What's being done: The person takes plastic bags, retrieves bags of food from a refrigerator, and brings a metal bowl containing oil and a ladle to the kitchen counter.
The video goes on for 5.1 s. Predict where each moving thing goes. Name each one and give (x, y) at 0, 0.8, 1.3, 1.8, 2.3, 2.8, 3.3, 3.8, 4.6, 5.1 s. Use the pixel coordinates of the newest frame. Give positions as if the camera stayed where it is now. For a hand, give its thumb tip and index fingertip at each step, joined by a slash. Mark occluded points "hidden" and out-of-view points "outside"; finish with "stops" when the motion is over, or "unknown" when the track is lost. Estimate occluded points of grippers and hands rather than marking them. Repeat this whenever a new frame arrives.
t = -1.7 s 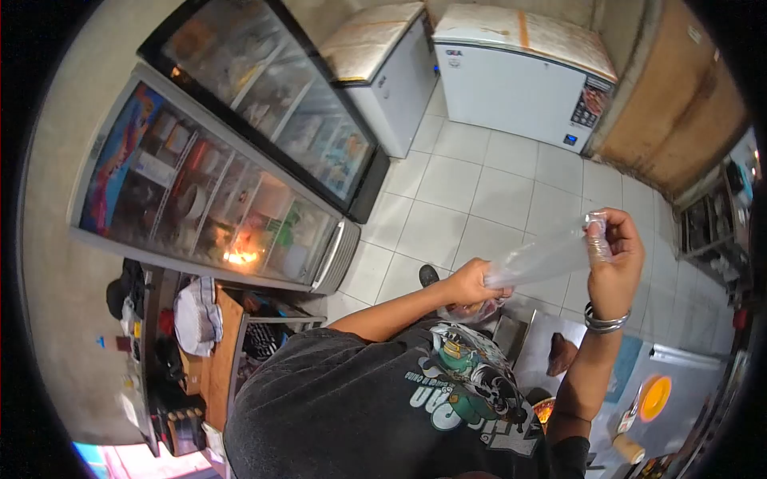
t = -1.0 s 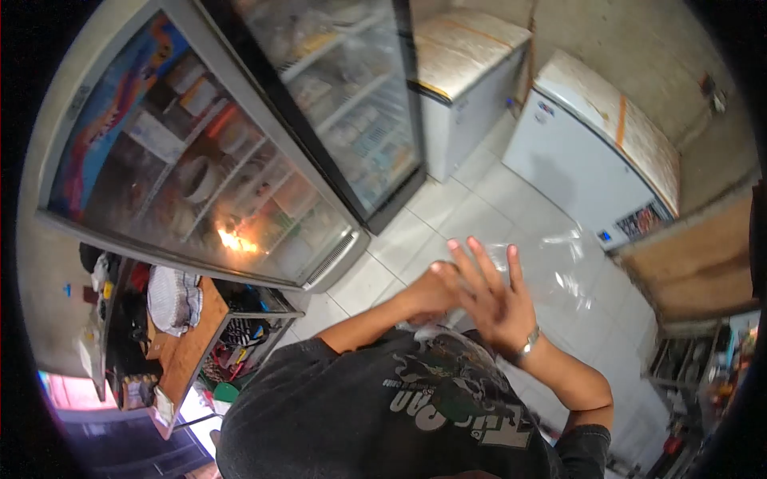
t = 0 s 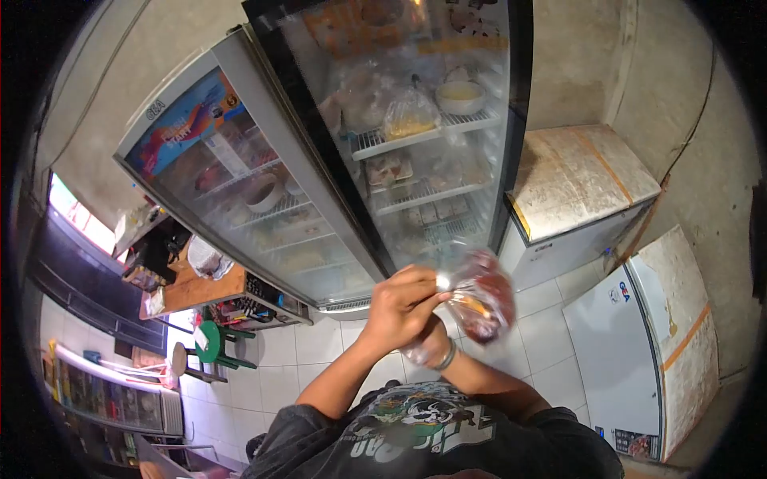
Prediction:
clear bag of red sauce: (479, 297) (367, 318) (311, 332) (299, 347) (300, 349) (322, 325) (352, 291) (402, 234) (410, 221) (425, 198)
black-framed glass refrigerator door: (419, 138) (419, 138) (419, 138) (430, 122) (452, 121) (581, 198) (587, 151) stops
left hand: (446, 296)/(442, 290) (373, 338)/(362, 331) (300, 335)/(294, 326) (277, 350)/(270, 339) (284, 343)/(279, 333) (312, 309)/(311, 302) (343, 273)/(344, 261) (401, 218)/(396, 209) (394, 201)/(386, 200) (402, 192)/(399, 185)
right hand: (391, 324)/(394, 309) (382, 319)/(345, 313) (303, 335)/(305, 324) (324, 203)/(338, 186) (320, 217)/(341, 218) (502, 308)/(547, 308) (402, 256)/(401, 241) (412, 198)/(403, 188) (407, 192)/(401, 185) (417, 162)/(416, 158)

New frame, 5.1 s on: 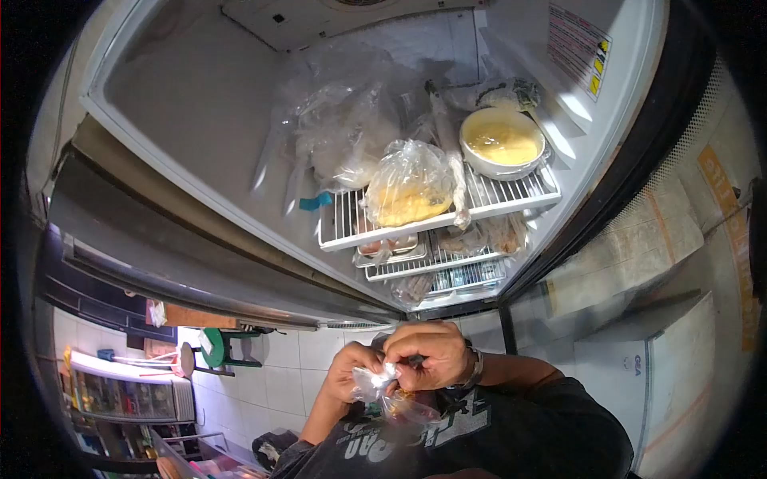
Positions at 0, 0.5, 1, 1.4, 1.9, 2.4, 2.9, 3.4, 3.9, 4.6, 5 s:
clear bag of red sauce: (401, 401) (416, 338) (502, 287) (516, 222) (417, 92) (369, 105) (402, 105) stops
large clear plastic bag: (338, 102) (338, 102) (300, 84) (354, 296) (317, 388) (317, 375) (316, 380) (310, 383) (297, 366) (262, 352) (299, 374)
left hand: (371, 385)/(370, 361) (379, 152)/(360, 75) (204, 84)/(218, 69) (226, 270)/(250, 256) (228, 379)/(247, 375) (243, 377)/(252, 362) (240, 377)/(250, 368) (234, 389)/(240, 374) (226, 379)/(231, 360) (253, 414)/(282, 382) (284, 449)/(287, 423)
right hand: (391, 367)/(392, 355) (421, 344)/(404, 301) (531, 292)/(505, 237) (546, 203)/(520, 169) (400, 83)/(403, 85) (346, 105)/(347, 95) (394, 97)/(393, 69) (320, 192)/(337, 180) (323, 131)/(340, 94) (236, 384)/(239, 379) (261, 408)/(261, 379)

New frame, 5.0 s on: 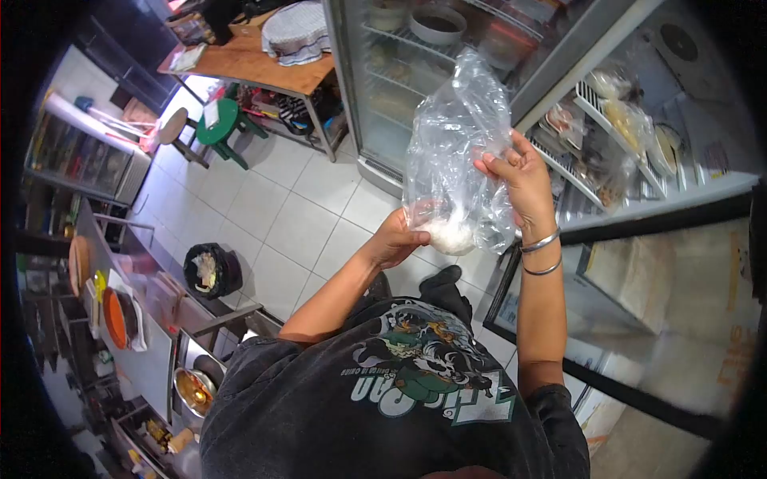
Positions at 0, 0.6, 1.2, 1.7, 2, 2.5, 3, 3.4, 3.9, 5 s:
black-framed glass refrigerator door: (647, 311) (647, 311) (647, 311) (647, 311) (647, 311) (647, 311) (647, 311) (647, 311) (647, 311) (648, 274)
large clear plastic bag: (459, 162) (463, 243) (468, 305) (407, 212) (396, 225) (394, 241) (390, 225) (401, 229) (414, 211) (368, 243)
small bag of white food: (453, 234) (423, 275) (461, 325) (603, 236) (683, 112) (640, 82) hidden hidden hidden hidden
left hand: (431, 233)/(442, 202) (410, 258)/(427, 250) (428, 297)/(448, 288) (362, 220)/(364, 223) (355, 241)/(363, 238) (353, 268)/(364, 259) (329, 246)/(349, 236) (350, 236)/(360, 222) (389, 231)/(370, 199) (330, 225)/(343, 222)
right hand: (487, 157)/(498, 130) (486, 290)/(515, 258) (465, 335)/(490, 310) (611, 228)/(611, 202) (690, 110)/(683, 99) (637, 84)/(629, 77) (623, 65)/(620, 57) (634, 63)/(633, 55) (737, 266)/(748, 279) (538, 268)/(587, 285)

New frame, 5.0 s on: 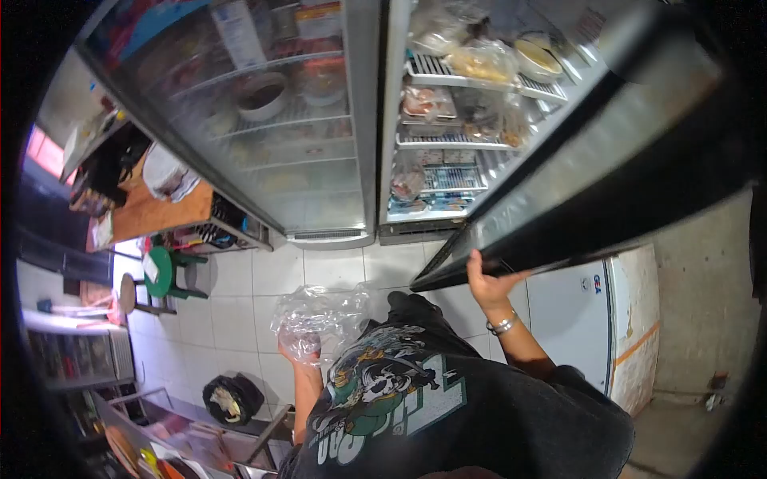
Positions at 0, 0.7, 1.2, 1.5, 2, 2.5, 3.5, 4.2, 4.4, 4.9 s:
black-framed glass refrigerator door: (593, 180) (441, 170) (404, 234) (404, 234) hidden hidden hidden hidden hidden hidden
large clear plastic bag: (321, 321) (299, 360) (303, 377) (325, 403) outside outside outside stops
left hand: (281, 327)/(289, 318) (293, 410)/(283, 395) (334, 400)/(287, 395) (329, 444)/(304, 439) outside outside outside outside outside outside
right hand: (469, 261)/(524, 249) (358, 163)/(390, 124) (316, 387)/(262, 365) (332, 410)/(303, 415) (338, 467)/(328, 466) outside outside outside outside outside

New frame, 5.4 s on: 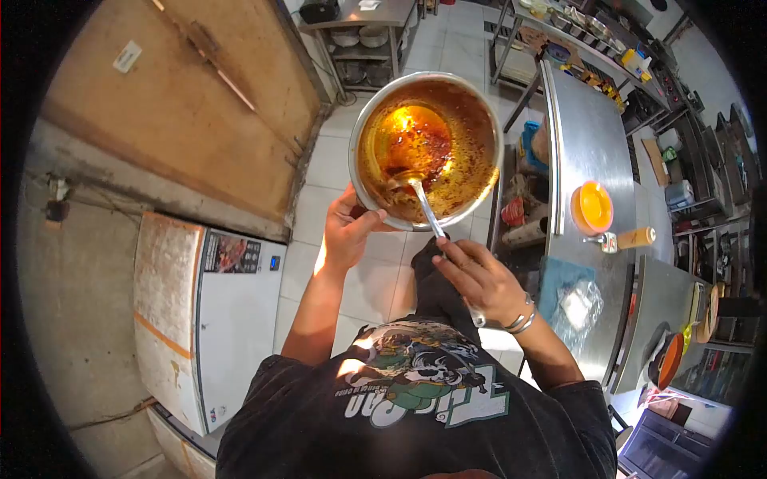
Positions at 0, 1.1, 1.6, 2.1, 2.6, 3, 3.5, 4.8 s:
metal bowl with red oil: (425, 151) outside outside outside (590, 15) (614, 43) (651, 64) (647, 53)
metal ladle: (429, 216) outside outside outside (599, 21) (617, 39) (650, 63) (647, 53)
empty steel bowl: hidden (598, 28) (598, 28) (598, 28) (598, 28) (598, 28) (592, 32) (570, 22)
left hand: (381, 211)/(384, 185) outside outside outside (576, 4)/(577, 6) (607, 21)/(606, 23) (583, 19)/(582, 19) (607, 40)/(608, 40)
right hand: (459, 270)/(449, 248) outside outside outside (606, 24)/(607, 26) (624, 45)/(624, 47) (658, 67)/(657, 70) (652, 56)/(652, 58)

